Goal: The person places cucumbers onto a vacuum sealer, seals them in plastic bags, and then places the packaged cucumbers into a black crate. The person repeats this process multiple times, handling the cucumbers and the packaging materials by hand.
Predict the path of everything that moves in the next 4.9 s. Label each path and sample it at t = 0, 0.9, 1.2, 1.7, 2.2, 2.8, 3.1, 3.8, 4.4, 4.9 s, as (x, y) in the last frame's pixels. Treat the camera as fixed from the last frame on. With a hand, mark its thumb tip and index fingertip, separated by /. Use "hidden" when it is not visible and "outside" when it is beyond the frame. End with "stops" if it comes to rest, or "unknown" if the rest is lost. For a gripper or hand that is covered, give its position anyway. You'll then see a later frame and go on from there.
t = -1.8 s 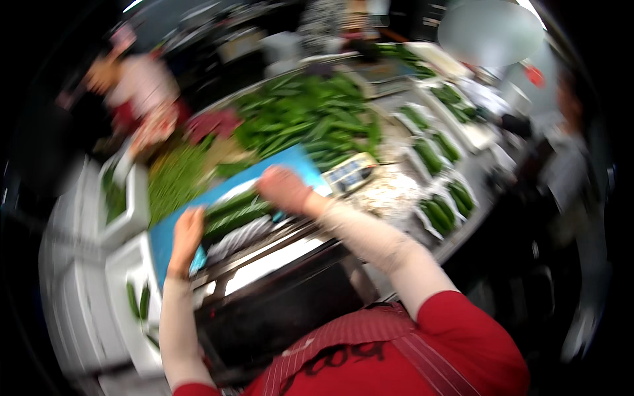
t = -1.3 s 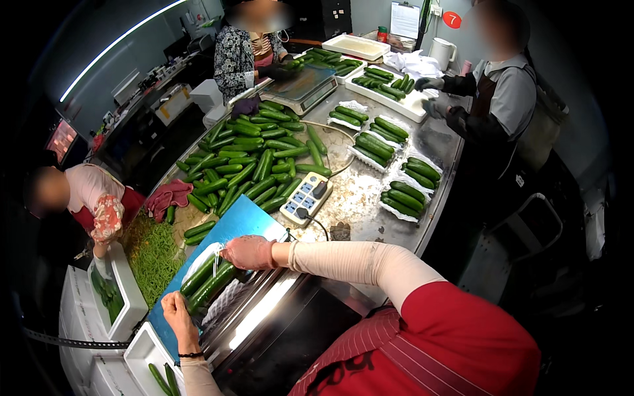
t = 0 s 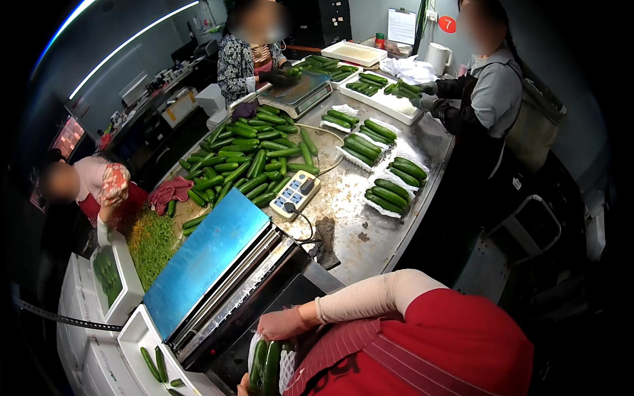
tray of cucumbers with white foam netting: (269, 366) (276, 367) (278, 374) outside outside outside outside outside hidden hidden
left hand: (251, 384)/(248, 374) (297, 369)/(278, 346) (292, 374)/(271, 351) outside/(248, 381) outside outside outside outside (258, 394)/outside outside
right hand: (268, 340)/(272, 339) (260, 365)/(242, 342) (272, 363)/(261, 346) (303, 375)/(293, 368) (302, 366)/(286, 362) (298, 368)/(283, 364) (299, 366)/(284, 361) (296, 368)/(295, 354) (372, 194)/(379, 178) (380, 195)/(386, 182)

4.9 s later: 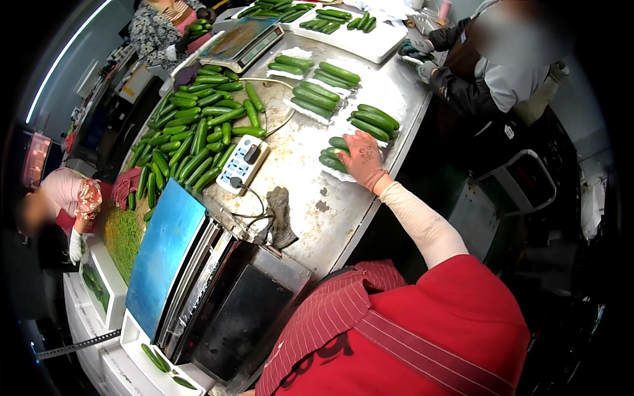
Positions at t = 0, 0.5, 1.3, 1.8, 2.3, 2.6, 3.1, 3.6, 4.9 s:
tray of cucumbers with white foam netting: (342, 156) (338, 171) (337, 173) (339, 176) (334, 177) (329, 180) (218, 185) (155, 255) (158, 270)
left hand: (221, 381)/(215, 388) (206, 257)/(201, 236) (320, 157)/(308, 148) (321, 161)/(312, 152) (310, 159)/(300, 171) (305, 160)/(291, 171) (182, 178)/(185, 183) (129, 256)/(145, 256) (137, 259)/(146, 254)
right hand: (340, 153)/(346, 137) (379, 145)/(373, 139) (346, 167)/(350, 154) (353, 166)/(354, 157) (352, 160)/(364, 153) (349, 166)/(353, 159) (232, 157)/(237, 143) (148, 231)/(158, 227) (145, 264)/(151, 256)

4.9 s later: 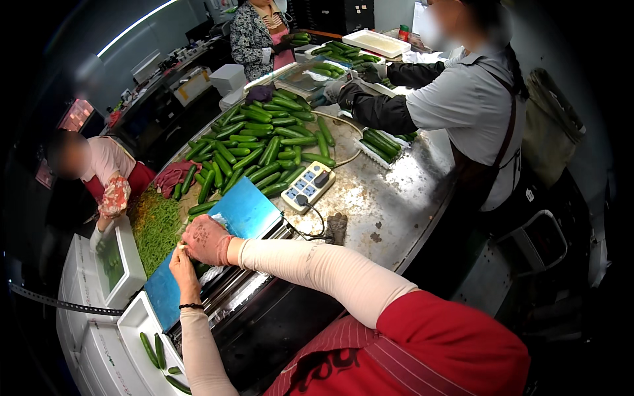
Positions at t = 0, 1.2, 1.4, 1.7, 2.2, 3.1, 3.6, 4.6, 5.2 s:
left hand: (179, 243)/(189, 242) (185, 248)/(193, 243) (185, 247)/(193, 243) (186, 242)/(193, 239) (190, 240)/(196, 237) (175, 282)/(175, 275) (195, 324)/(196, 316) (150, 292)/(150, 285) (179, 259)/(183, 258)
right hand: (190, 249)/(198, 244) (193, 250)/(198, 242) (197, 251)/(200, 246) (188, 221)/(191, 213) (227, 212)/(230, 213) (270, 231)/(260, 229) (268, 254)/(267, 251) (255, 220)/(243, 220) (216, 226)/(225, 222)

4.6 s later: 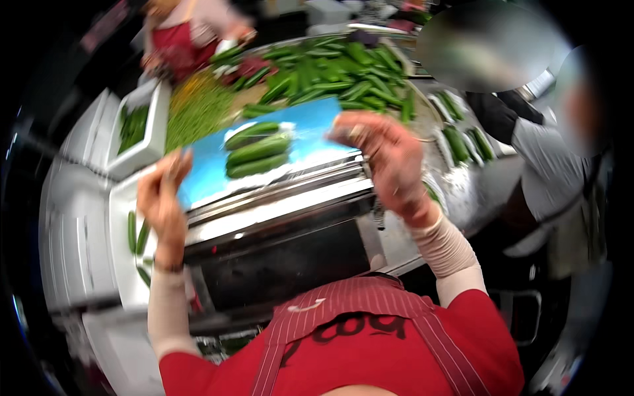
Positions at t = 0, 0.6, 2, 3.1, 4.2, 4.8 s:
tray of cucumbers with white foam netting: (258, 150) (236, 163) (246, 186) (284, 313) (214, 383) (220, 380)
left hand: (166, 174)/(169, 166) (205, 155)/(208, 156) (193, 169)/(201, 174) (282, 339)/(261, 311) (199, 383)/(197, 393) (204, 377)/(207, 374)
right hand: (349, 133)/(331, 128) (264, 134)/(272, 135) (284, 156)/(287, 163) (271, 280)/(270, 286) (276, 322)/(268, 316) (272, 320)/(270, 312)

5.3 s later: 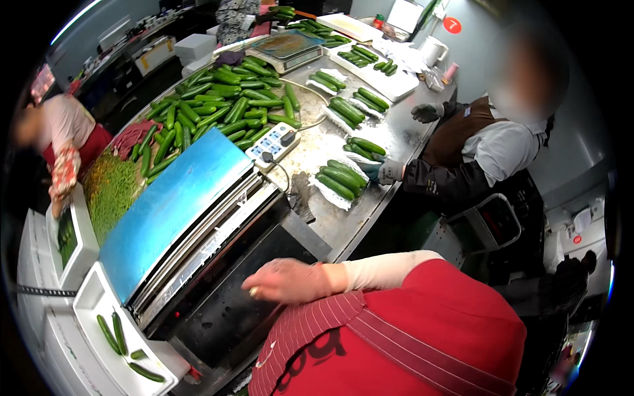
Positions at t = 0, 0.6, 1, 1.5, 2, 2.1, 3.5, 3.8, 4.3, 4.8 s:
tray of cucumbers with white foam netting: (340, 181) (340, 181) (336, 184) (334, 184) (321, 156) (300, 148) (170, 208) (169, 210) (165, 212) (164, 210)
left hand: (217, 386)/(215, 385) (125, 377)/(117, 372) (301, 165)/(297, 164) (306, 173)/(307, 173) (269, 148)/(271, 144) (245, 147)/(247, 142) (153, 236)/(151, 230) (152, 238)/(151, 233) (153, 237)/(150, 234) (150, 300)/(144, 294)
right hand: (260, 295)/(253, 286) (362, 210)/(357, 208) (347, 206)/(346, 210) (344, 213)/(345, 208) (341, 185)/(341, 183) (324, 174)/(323, 173) (206, 183)/(210, 184) (207, 187)/(211, 187) (234, 169)/(223, 160) (247, 199)/(236, 198)

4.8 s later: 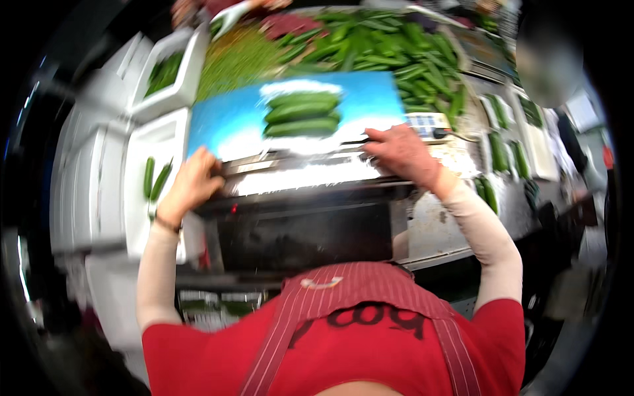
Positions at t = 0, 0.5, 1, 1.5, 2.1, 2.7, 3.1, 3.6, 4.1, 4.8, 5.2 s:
tray of cucumbers with white foam netting: (302, 115) (302, 115) (291, 114) (278, 120) (275, 122) (341, 205) (283, 230) (295, 319) (260, 334) (253, 337) (251, 335)
left hand: (217, 180)/(215, 171) (211, 169)/(212, 175) (255, 94)/(255, 88) (239, 101)/(240, 109) (234, 97)/(243, 104) (294, 171)/(297, 174) (246, 239)/(254, 236) (298, 333)/(275, 298) (236, 339)/(236, 314) (236, 332)/(232, 339) (237, 329)/(230, 338)
right hand: (379, 158)/(369, 150) (379, 162)/(371, 159) (327, 90)/(334, 93) (322, 99)/(326, 107) (322, 101)/(322, 113) (398, 194)/(391, 192) (316, 209)/(318, 210) (280, 292)/(272, 290) (259, 321)/(243, 315) (269, 320)/(255, 312) (278, 304)/(270, 295)

